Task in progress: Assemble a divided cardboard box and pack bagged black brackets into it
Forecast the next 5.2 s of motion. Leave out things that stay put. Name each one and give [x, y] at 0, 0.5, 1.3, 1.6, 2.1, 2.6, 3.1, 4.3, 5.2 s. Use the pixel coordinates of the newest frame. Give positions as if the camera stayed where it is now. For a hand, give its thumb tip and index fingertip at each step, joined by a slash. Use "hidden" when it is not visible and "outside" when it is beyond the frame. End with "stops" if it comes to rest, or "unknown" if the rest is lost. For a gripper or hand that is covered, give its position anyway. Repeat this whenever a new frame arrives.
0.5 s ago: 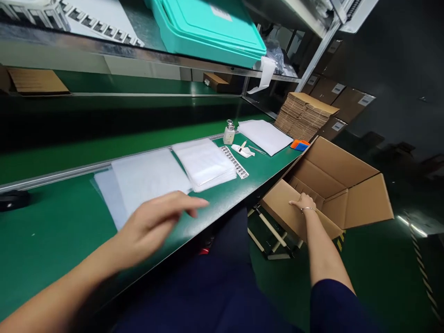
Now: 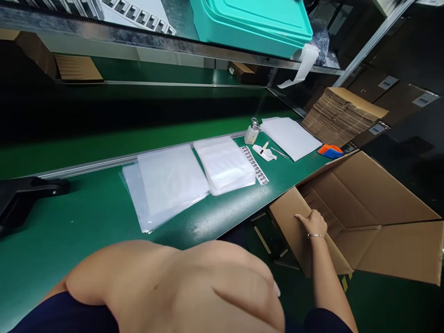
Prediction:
large open cardboard box: [354, 222] hidden hidden [257, 195] stops
black clamp bracket: [24, 198] [24, 198] [154, 187] [177, 200] [184, 206] [180, 214] [180, 208] [191, 203] [178, 213]
right hand: [296, 212]/[306, 214] [227, 185]/[226, 180] [164, 204]/[165, 181] [188, 202]/[185, 187] [197, 182]/[197, 193] [191, 196]/[195, 194] [195, 188]/[195, 195] [199, 202]/[193, 185] [200, 192]/[199, 186]

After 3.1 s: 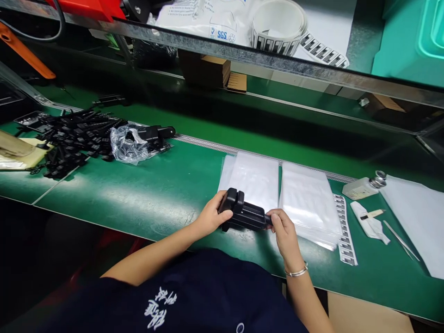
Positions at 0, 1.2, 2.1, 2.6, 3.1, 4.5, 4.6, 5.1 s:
black clamp bracket: [243, 213] [254, 218] [241, 216] [241, 218] [240, 210] [241, 189] [242, 198] [246, 204]
left hand: [234, 211]/[233, 196] [240, 218]/[242, 198] [240, 208]/[236, 196] [238, 214]/[236, 197] [236, 196]/[236, 192] [220, 172]/[230, 180] [225, 175]/[231, 183] [232, 185]/[236, 185]
right hand: [273, 214]/[267, 217] [274, 233]/[273, 209] [278, 223]/[277, 214] [279, 227]/[275, 218] [275, 218]/[268, 219] [248, 234]/[245, 221] [272, 221]/[267, 210] [271, 209]/[266, 213]

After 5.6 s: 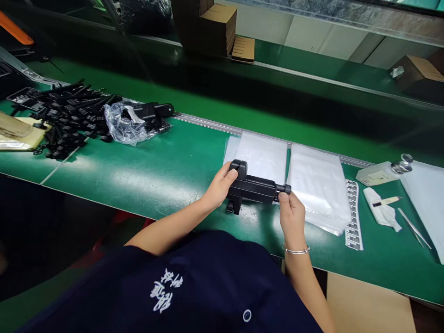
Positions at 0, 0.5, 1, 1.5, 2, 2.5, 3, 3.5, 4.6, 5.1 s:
black clamp bracket: [250, 189] [243, 172] [270, 194] [269, 208] [271, 203] [259, 199] [250, 203] [254, 203] stops
strip of barcode labels: [352, 215] [352, 215] [352, 215] [352, 215] [352, 215] [352, 215] [352, 215] [351, 250] [360, 253] [359, 244]
small barcode sticker: hidden hidden hidden hidden hidden hidden hidden hidden [365, 291] [380, 278]
left hand: [236, 168]/[241, 170] [222, 154]/[232, 161] [261, 191]/[266, 168] [266, 185]/[270, 178] [248, 214]/[256, 168] [244, 179]/[253, 183] [254, 179]/[261, 183] [256, 191]/[253, 171] [370, 290]/[363, 285] [360, 292]/[361, 267]
right hand: [280, 193]/[273, 193] [253, 216]/[249, 202] [288, 197]/[279, 194] [283, 202]/[264, 201] [292, 221]/[287, 205] [283, 207]/[281, 204] [272, 226]/[281, 201] [361, 289]/[357, 284] [373, 302]/[364, 290] [364, 290]/[369, 277]

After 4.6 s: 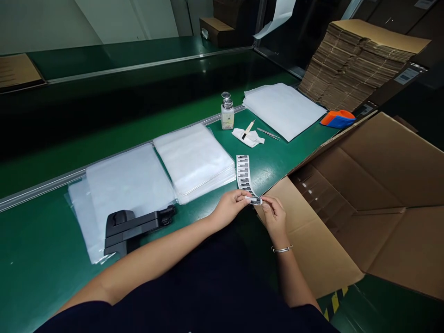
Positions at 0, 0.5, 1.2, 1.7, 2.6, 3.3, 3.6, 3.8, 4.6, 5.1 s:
black clamp bracket: [135, 228] [135, 228] [144, 231] [142, 236] [141, 235] [147, 232] [134, 234] [125, 222] [110, 223] [117, 221]
strip of barcode labels: [245, 179] [244, 172] [246, 165] stops
small barcode sticker: [256, 201] [261, 183] [145, 230] [146, 235] [145, 235] [143, 236] [137, 242] [129, 226] [112, 228] [117, 228]
left hand: [253, 200]/[252, 199] [253, 205]/[251, 186] [125, 238]/[132, 218] [126, 240]/[131, 220] [135, 252]/[145, 239] [132, 260]/[148, 242] [116, 230]/[125, 216] [133, 230]/[141, 221] [122, 240]/[133, 241] [98, 251]/[127, 231]
right hand: [264, 202]/[260, 199] [259, 199]/[259, 187] [150, 222]/[157, 228] [148, 227]/[155, 232] [152, 221]/[155, 222] [164, 227]/[156, 213] [164, 231]/[137, 227] [159, 225]/[133, 215] [147, 225]/[119, 208] [150, 225]/[123, 207]

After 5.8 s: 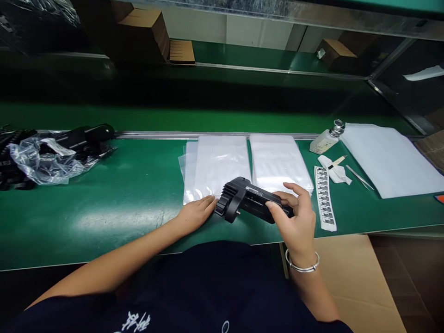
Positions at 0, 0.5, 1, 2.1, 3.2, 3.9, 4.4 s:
black clamp bracket: [250, 200] [254, 199] [296, 218] [246, 212] [246, 191] [216, 218] [249, 233]
small barcode sticker: [253, 191] [258, 192] hidden [250, 207] [241, 190] hidden hidden
clear plastic bag: [221, 170] [216, 188] [226, 197] [218, 209] [225, 199] [233, 230] [248, 240]
left hand: [209, 208]/[217, 204] [204, 189]/[205, 192] [220, 196]/[219, 200] [223, 201]/[225, 206] [227, 197]/[233, 190] [218, 220]/[232, 202] [248, 236]/[252, 186]
right hand: [268, 202]/[283, 185] [271, 202]/[284, 184] [305, 206]/[294, 191] [260, 213]/[267, 192] [254, 202]/[262, 193] [227, 223]/[215, 221] [243, 241]/[243, 209]

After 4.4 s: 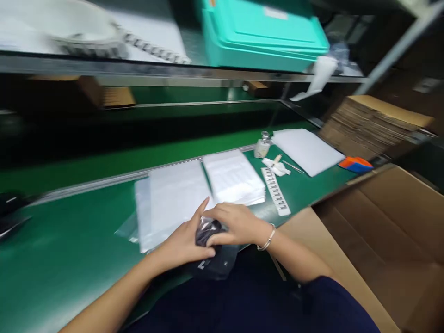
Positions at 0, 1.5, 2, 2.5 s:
black clamp bracket: [10, 205] [10, 205] outside [127, 185]
left hand: [213, 248]/[207, 201] [254, 240]/[260, 231] outside [117, 195]/[128, 195]

